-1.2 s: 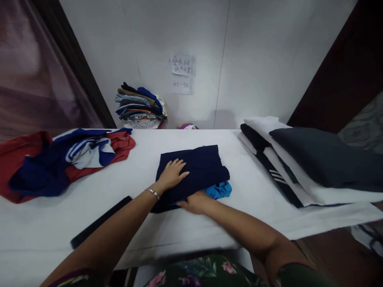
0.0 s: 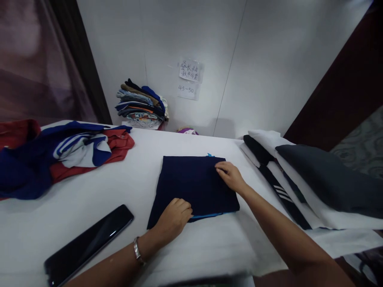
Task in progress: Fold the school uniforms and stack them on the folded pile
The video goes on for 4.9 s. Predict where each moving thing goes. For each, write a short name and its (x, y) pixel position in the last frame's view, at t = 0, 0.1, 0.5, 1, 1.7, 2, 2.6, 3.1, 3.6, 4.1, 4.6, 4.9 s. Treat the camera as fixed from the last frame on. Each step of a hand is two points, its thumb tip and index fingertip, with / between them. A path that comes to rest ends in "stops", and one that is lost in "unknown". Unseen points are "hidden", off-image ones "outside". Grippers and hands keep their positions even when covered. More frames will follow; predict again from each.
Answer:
left hand: (192, 213)/(192, 215) (192, 214)/(192, 215) (192, 215)/(194, 217) (192, 214)/(195, 217) (192, 214)/(193, 221) (191, 213)/(192, 219) (196, 218)/(202, 209) (197, 221)/(204, 212) (197, 223)/(204, 214) (176, 177)/(170, 168) (187, 175)/(178, 166) (187, 171)/(178, 166)
right hand: (220, 174)/(215, 173) (214, 165)/(210, 163) (203, 158)/(206, 162) (204, 156)/(204, 156) (199, 157)/(200, 159) (199, 159)/(199, 159) (214, 155)/(214, 157) (215, 156)/(217, 152) (211, 185)/(216, 173) (211, 185)/(215, 174) (205, 173)/(208, 166) (206, 174)/(207, 167)

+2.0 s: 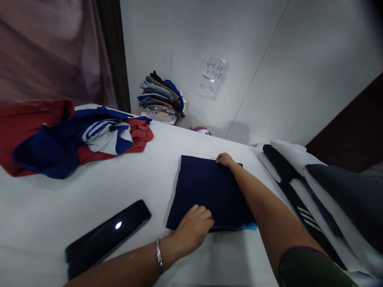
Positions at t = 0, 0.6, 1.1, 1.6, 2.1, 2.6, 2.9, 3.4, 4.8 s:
left hand: (210, 222)/(211, 229) (216, 229)/(223, 220) (215, 231)/(224, 223) (215, 234)/(223, 225) (197, 179)/(190, 168) (206, 179)/(196, 167) (207, 175)/(196, 167) (204, 165)/(194, 160) (194, 180)/(183, 171)
right hand: (217, 162)/(215, 161) (233, 161)/(233, 163) (235, 162)/(237, 159) (230, 194)/(234, 181) (230, 193)/(233, 181) (222, 178)/(224, 171) (222, 179)/(223, 171) (223, 176)/(227, 169) (233, 200)/(234, 185)

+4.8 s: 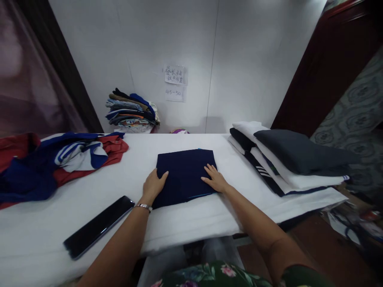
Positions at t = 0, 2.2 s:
navy and light-blue uniform top: (186, 175) (194, 183)
left hand: (167, 171)/(158, 167) (173, 175)/(175, 178)
right hand: (202, 177)/(204, 166) (228, 168)/(227, 169)

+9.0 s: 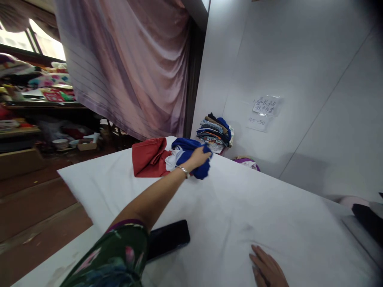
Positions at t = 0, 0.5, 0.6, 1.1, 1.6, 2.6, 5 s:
blue and white uniform jacket: (189, 157) (247, 210) (260, 226) (279, 255) (283, 267) outside (255, 271)
left hand: (210, 153)/(209, 155) (325, 284)/(313, 271) outside outside (260, 262)/(254, 256) (254, 211)/(255, 208) (233, 229)/(226, 228)
right hand: (255, 270)/(250, 256) (318, 260)/(295, 243) (318, 269)/(301, 250) (313, 265)/(299, 242) (357, 276)/(357, 275) outside unknown

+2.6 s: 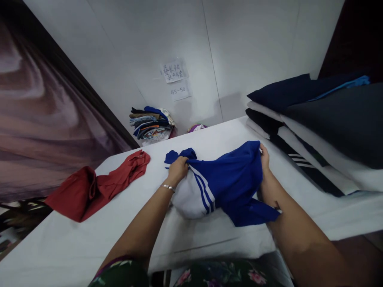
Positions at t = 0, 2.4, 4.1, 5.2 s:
blue and white uniform jacket: (221, 182) (206, 194) (190, 175) (200, 172)
left hand: (186, 164)/(189, 161) (184, 185)/(182, 188) (130, 101)/(127, 103) (168, 175)/(168, 177)

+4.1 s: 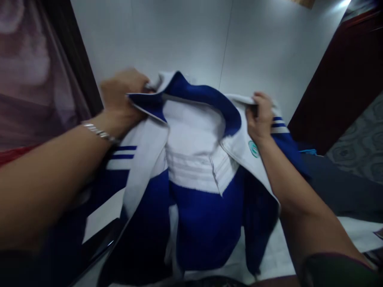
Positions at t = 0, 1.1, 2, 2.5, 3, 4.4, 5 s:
blue and white uniform jacket: (191, 187) (191, 187) (195, 188) (196, 193) (201, 192) (201, 194) (198, 194)
left hand: (158, 101)/(151, 99) (156, 182)/(154, 183) (217, 238)/(213, 231) (197, 163)/(196, 164) (199, 153)/(196, 151) (199, 162)/(199, 162) (201, 179)/(199, 174)
right hand: (245, 112)/(247, 100) (232, 191)/(229, 192) (216, 189)/(211, 182) (226, 197)/(222, 189) (222, 209)/(220, 194) (236, 195)/(232, 188) (235, 194)/(234, 189)

